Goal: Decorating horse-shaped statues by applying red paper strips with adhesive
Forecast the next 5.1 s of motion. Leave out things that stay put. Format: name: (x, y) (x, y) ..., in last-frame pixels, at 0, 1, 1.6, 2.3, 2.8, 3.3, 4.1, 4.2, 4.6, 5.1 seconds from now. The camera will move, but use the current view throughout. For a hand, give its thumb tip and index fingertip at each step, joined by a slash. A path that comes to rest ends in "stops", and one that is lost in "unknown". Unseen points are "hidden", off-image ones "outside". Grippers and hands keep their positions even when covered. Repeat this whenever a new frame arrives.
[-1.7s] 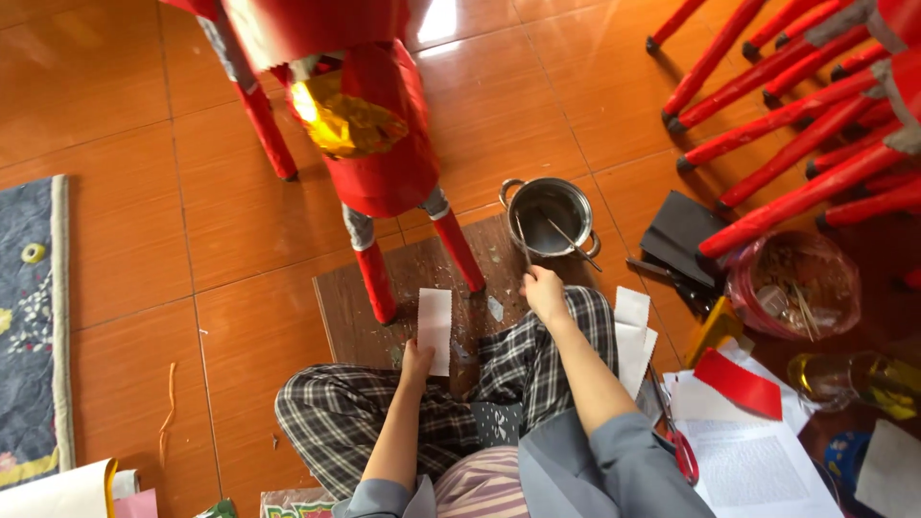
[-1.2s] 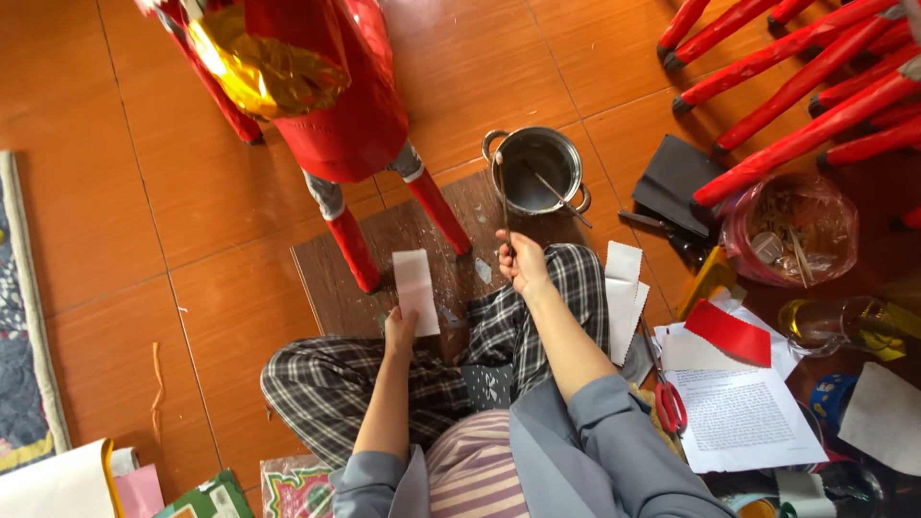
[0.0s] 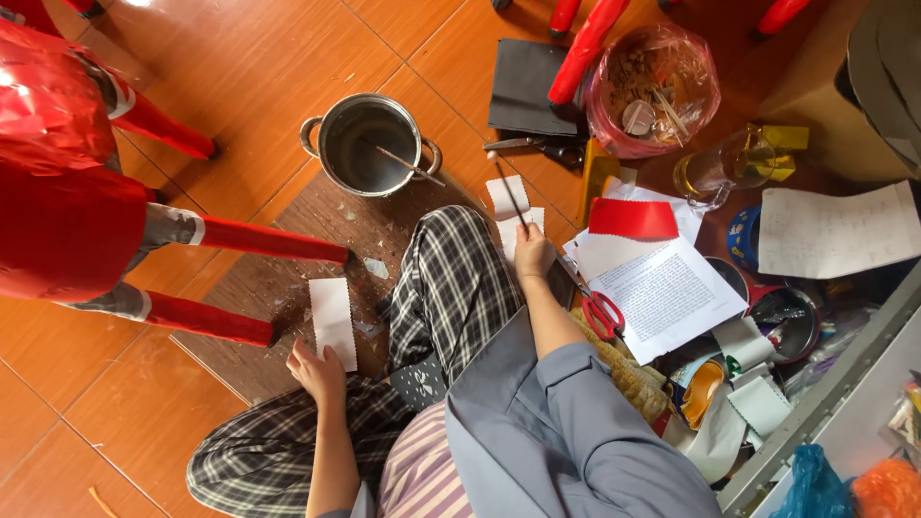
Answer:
thin glue applicator stick: (509, 191) (516, 190) (274, 328) (244, 316) (226, 328) (328, 371) (202, 330) (183, 339) (216, 319) (239, 307)
red paper strip with white back: (512, 213) (491, 217) (324, 354) (302, 303) (308, 300) (306, 290) (282, 312) (290, 307) (298, 306) (305, 302)
white paper strip: (332, 322) (324, 316) (313, 325) stops
left hand: (328, 348)/(300, 336) (339, 321)/(339, 305) (334, 362)/(323, 347) (316, 311)/(304, 297) (335, 314)/(341, 309) (324, 313)/(333, 316) (312, 333)/(326, 322) (320, 326)/(331, 317) (320, 323)/(332, 318) (325, 319)/(334, 313)
right hand: (518, 225)/(522, 229) (499, 220)/(493, 231) (360, 345)/(350, 326) (325, 306)/(305, 298) (317, 326)/(293, 308) (396, 369)/(380, 359) (248, 320)/(288, 323) (269, 331)/(269, 317) (285, 320)/(286, 312) (352, 292)/(326, 280)

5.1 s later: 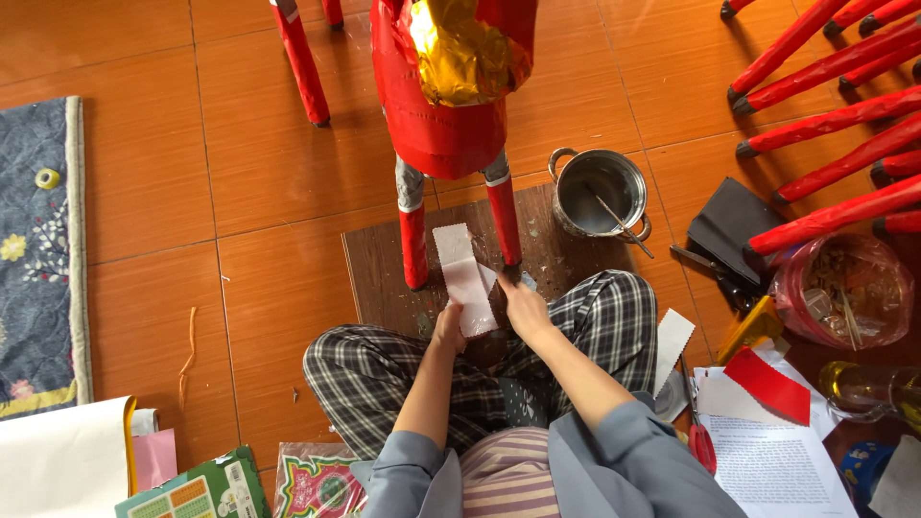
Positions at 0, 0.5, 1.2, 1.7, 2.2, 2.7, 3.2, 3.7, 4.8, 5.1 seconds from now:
thin glue applicator stick: (502, 254) (549, 257) (680, 218) stops
red paper strip with white back: (465, 279) (469, 271) (494, 247) (499, 22) outside outside outside outside outside outside
left hand: (466, 303)/(467, 302) (468, 285)/(478, 283) (472, 257)/(521, 242) (295, 48)/(322, 76) outside outside outside outside outside outside
right hand: (513, 296)/(497, 274) (575, 304)/(567, 288) (520, 239)/(521, 231) outside outside outside outside outside outside outside

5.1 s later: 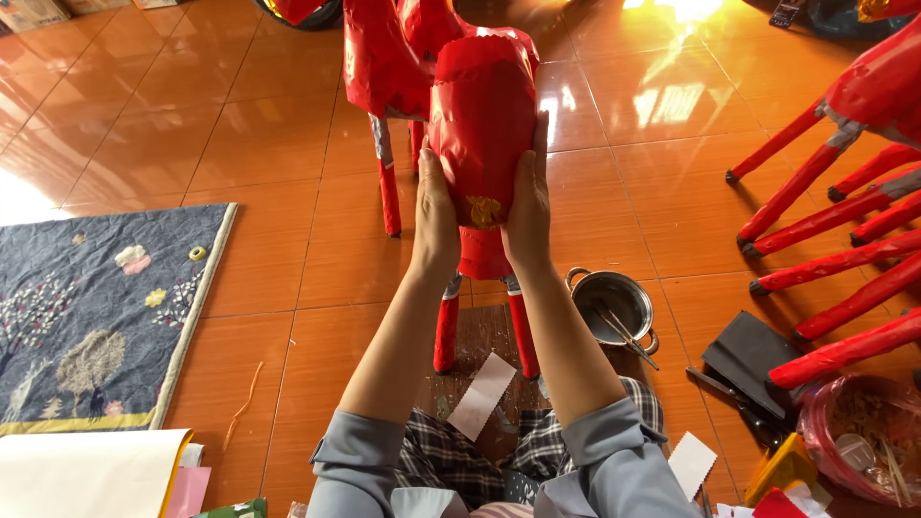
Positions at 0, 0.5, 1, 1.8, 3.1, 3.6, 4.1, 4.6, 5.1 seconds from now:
left hand: (426, 144)/(426, 132) (430, 163)/(440, 145) (474, 183)/(425, 147) (492, 187)/(434, 140) (420, 147)/(421, 113) (424, 164)/(421, 140) (427, 162)/(427, 137) (415, 173)/(440, 150) (452, 182)/(442, 157)
right hand: (533, 151)/(547, 113) (541, 184)/(549, 150) (495, 184)/(547, 134) (483, 144)/(535, 78) (583, 105)/(569, 70) (552, 139)/(555, 105) (543, 153)/(557, 118) (531, 195)/(531, 163) (541, 204)/(520, 172)

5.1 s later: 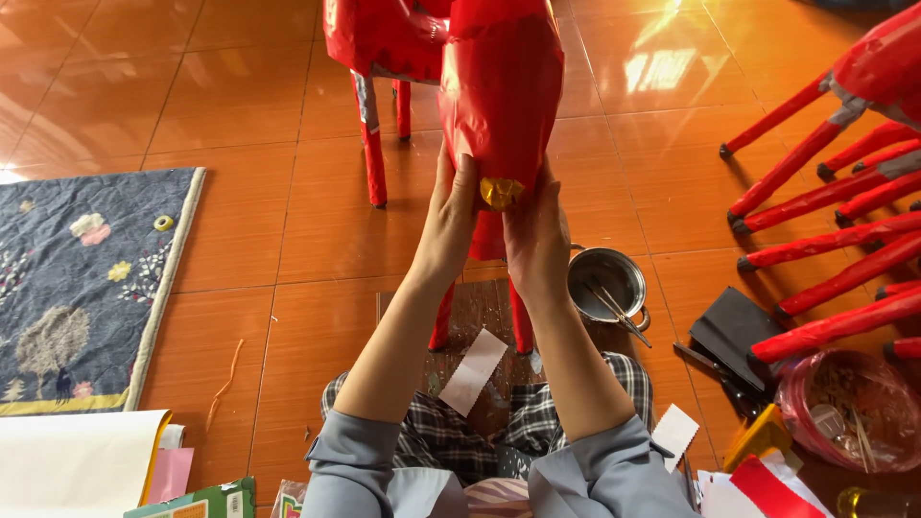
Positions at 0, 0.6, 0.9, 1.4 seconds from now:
red paper strip with white back: (499, 145) (496, 143) (494, 139) (503, 114)
left hand: (462, 152)/(446, 121) (493, 208)/(465, 150) (504, 192)/(480, 148) (516, 201)/(507, 163)
right hand: (558, 179)/(533, 141) (517, 212)/(554, 165) (505, 209)/(493, 186) (456, 227)/(454, 192)

